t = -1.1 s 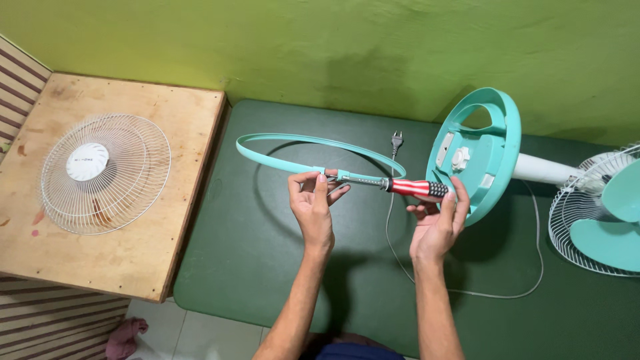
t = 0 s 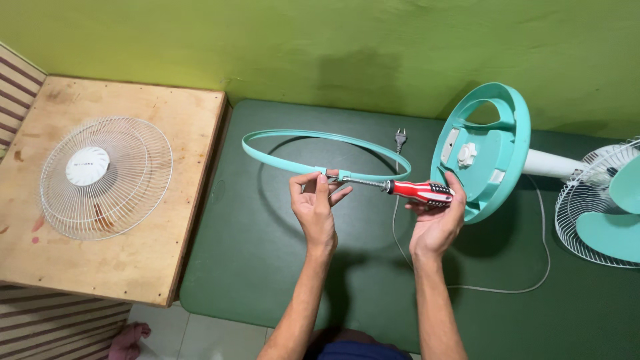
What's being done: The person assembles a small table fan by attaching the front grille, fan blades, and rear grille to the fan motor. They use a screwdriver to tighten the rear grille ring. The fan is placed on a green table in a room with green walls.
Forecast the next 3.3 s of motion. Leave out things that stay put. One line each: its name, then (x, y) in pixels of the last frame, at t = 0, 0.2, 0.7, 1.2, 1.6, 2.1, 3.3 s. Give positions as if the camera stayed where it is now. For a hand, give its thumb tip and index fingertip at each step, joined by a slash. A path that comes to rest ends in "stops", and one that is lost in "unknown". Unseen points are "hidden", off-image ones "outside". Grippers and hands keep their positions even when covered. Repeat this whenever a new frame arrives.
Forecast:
teal plastic grille ring: (326, 156) (322, 155) (310, 155) (262, 158) (247, 164) (230, 159) (222, 148)
screwdriver with American flag handle: (400, 188) (396, 184) (382, 185) (346, 193) (332, 198) (310, 191) (302, 180)
left hand: (322, 177)/(318, 173) (316, 174)/(314, 172) (299, 178)/(296, 175) (261, 178)/(263, 163) (244, 186)/(248, 173) (224, 178)/(227, 166) (218, 168)/(220, 156)
right hand: (458, 192)/(449, 171) (451, 190)/(449, 172) (431, 192)/(429, 172) (394, 200)/(394, 183) (370, 214)/(380, 191) (353, 201)/(359, 185) (345, 187)/(348, 172)

